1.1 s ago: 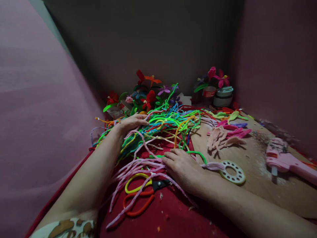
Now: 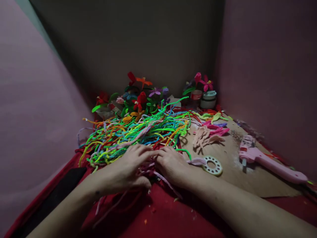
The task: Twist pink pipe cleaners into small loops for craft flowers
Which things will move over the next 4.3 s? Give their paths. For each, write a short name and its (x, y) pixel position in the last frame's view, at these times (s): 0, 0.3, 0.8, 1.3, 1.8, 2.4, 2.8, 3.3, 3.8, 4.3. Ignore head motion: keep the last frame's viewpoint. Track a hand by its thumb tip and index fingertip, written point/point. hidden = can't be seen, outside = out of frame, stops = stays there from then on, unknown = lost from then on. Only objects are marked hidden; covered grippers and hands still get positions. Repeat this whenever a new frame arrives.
bunch of pink pipe cleaners: (150, 167) (148, 163) (149, 158) (148, 160) (144, 158) (140, 160) (132, 167) stops
single pink pipe cleaner: hidden hidden hidden hidden hidden hidden hidden hidden (143, 153) (146, 143)
left hand: (149, 178)/(157, 154) (142, 160)/(146, 158) (143, 157)/(151, 152) (154, 147)/(153, 148) (146, 137)/(150, 132) (145, 141)/(147, 143) (142, 130)/(149, 130) (143, 133)/(146, 131) (135, 162)/(135, 157) (132, 150)/(131, 157)
right hand: (154, 166)/(154, 163) (155, 165)/(155, 164) (157, 165)/(156, 162) (157, 165)/(156, 163) (157, 166)/(156, 165) (158, 162)/(157, 164) (164, 149)/(159, 149) (156, 164)/(152, 159) (159, 159)/(153, 157) (165, 142)/(160, 138)

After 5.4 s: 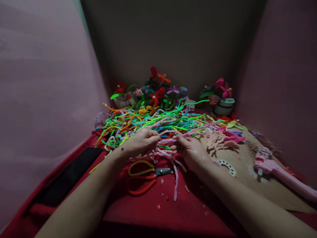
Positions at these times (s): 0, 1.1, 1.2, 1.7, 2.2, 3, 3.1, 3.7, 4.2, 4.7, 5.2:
single pink pipe cleaner: (176, 132) (171, 147) (170, 146) (173, 138) (181, 132) (171, 135) (167, 139) (160, 141) (156, 141) (168, 133) (164, 131)
left hand: (163, 139)/(156, 149) (153, 133)/(155, 135) (155, 134)/(158, 136) (168, 144)/(164, 150) (159, 137)/(157, 142) (163, 129)/(162, 134) (166, 132)/(166, 137) (155, 122)/(155, 127) (145, 118)/(146, 122) (173, 139)/(173, 141) (171, 137)/(170, 146)
right hand: (175, 135)/(174, 139) (170, 147)/(166, 148) (173, 146)/(169, 148) (171, 140)/(167, 142) (190, 127)/(189, 126) (172, 141)/(167, 145) (169, 145)/(165, 150) (164, 150)/(162, 157) (163, 151)/(165, 162) (172, 144)/(170, 153) (170, 146)/(169, 150)

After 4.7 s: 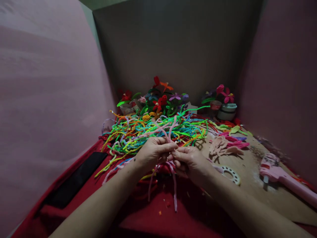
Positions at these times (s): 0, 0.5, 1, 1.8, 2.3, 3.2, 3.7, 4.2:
single pink pipe cleaner: (169, 138) (166, 136) (167, 138) (169, 140) (175, 147) (169, 150) (172, 141) (173, 143)
left hand: (174, 144)/(174, 146) (172, 142)/(171, 151) (173, 142)/(170, 148) (175, 143)/(171, 152) (172, 150)/(175, 154) (174, 152)/(174, 151) (173, 145)/(169, 153) (172, 150)/(170, 156)
right hand: (173, 149)/(171, 158) (172, 151)/(170, 154) (171, 151)/(169, 158) (172, 151)/(173, 157) (175, 154)/(179, 161) (174, 150)/(176, 160) (172, 152)/(173, 162) (176, 154)/(170, 153)

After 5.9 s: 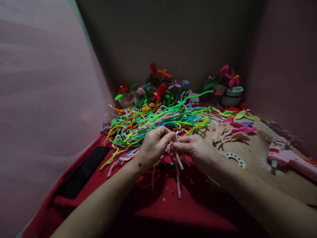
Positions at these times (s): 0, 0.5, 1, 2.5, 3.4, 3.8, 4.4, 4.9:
single pink pipe cleaner: (175, 141) (181, 132) (180, 135) stops
left hand: (175, 134)/(172, 138) (183, 140)/(182, 151) (184, 142)/(181, 152) (181, 142)/(178, 143) (179, 140)/(176, 140) (180, 141)/(176, 141) (180, 139)/(180, 144) (178, 137)/(176, 148)
right hand: (172, 144)/(173, 150) (178, 133)/(176, 135) (183, 131)/(183, 130) (179, 134)/(177, 136) (178, 136)/(173, 136) (178, 138)/(174, 139) (180, 136)/(178, 139) (179, 138)/(177, 139)

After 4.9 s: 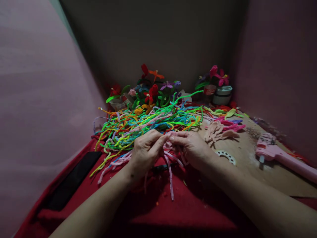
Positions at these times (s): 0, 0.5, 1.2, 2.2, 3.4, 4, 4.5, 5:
left hand: (169, 139)/(168, 149) (174, 147)/(168, 141) (174, 151)/(167, 151) (171, 143)/(172, 147) (168, 141)/(163, 142) (171, 143)/(167, 146) (173, 153)/(167, 156) (170, 154)/(169, 156)
right hand: (170, 139)/(168, 140) (170, 139)/(170, 140) (175, 130)/(178, 137) (172, 133)/(171, 139) (172, 132)/(176, 136) (171, 135)/(172, 136) (173, 131)/(175, 136) (170, 134)/(173, 139)

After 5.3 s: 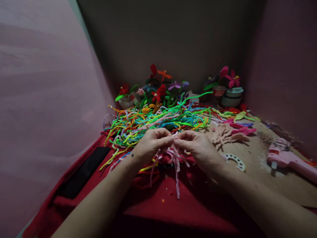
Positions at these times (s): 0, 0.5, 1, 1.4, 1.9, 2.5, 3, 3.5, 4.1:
single pink pipe cleaner: (174, 139) (175, 142) (174, 141) (173, 143) (173, 144) (171, 142) (174, 143) (173, 145) (182, 133)
left hand: (175, 137)/(171, 142) (175, 140)/(176, 139) (175, 140)/(174, 142) (174, 141)/(171, 147) (174, 139)/(170, 144) (176, 141)/(171, 145) (175, 138)/(174, 141) (177, 137)/(174, 143) (180, 142)/(175, 149)
right hand: (174, 140)/(176, 142) (172, 144)/(175, 153) (173, 143)/(170, 150) (176, 145)/(176, 152) (174, 146)/(177, 154) (172, 148)/(174, 158) (170, 146)/(168, 157) (170, 149)/(175, 162) (180, 133)/(182, 143)

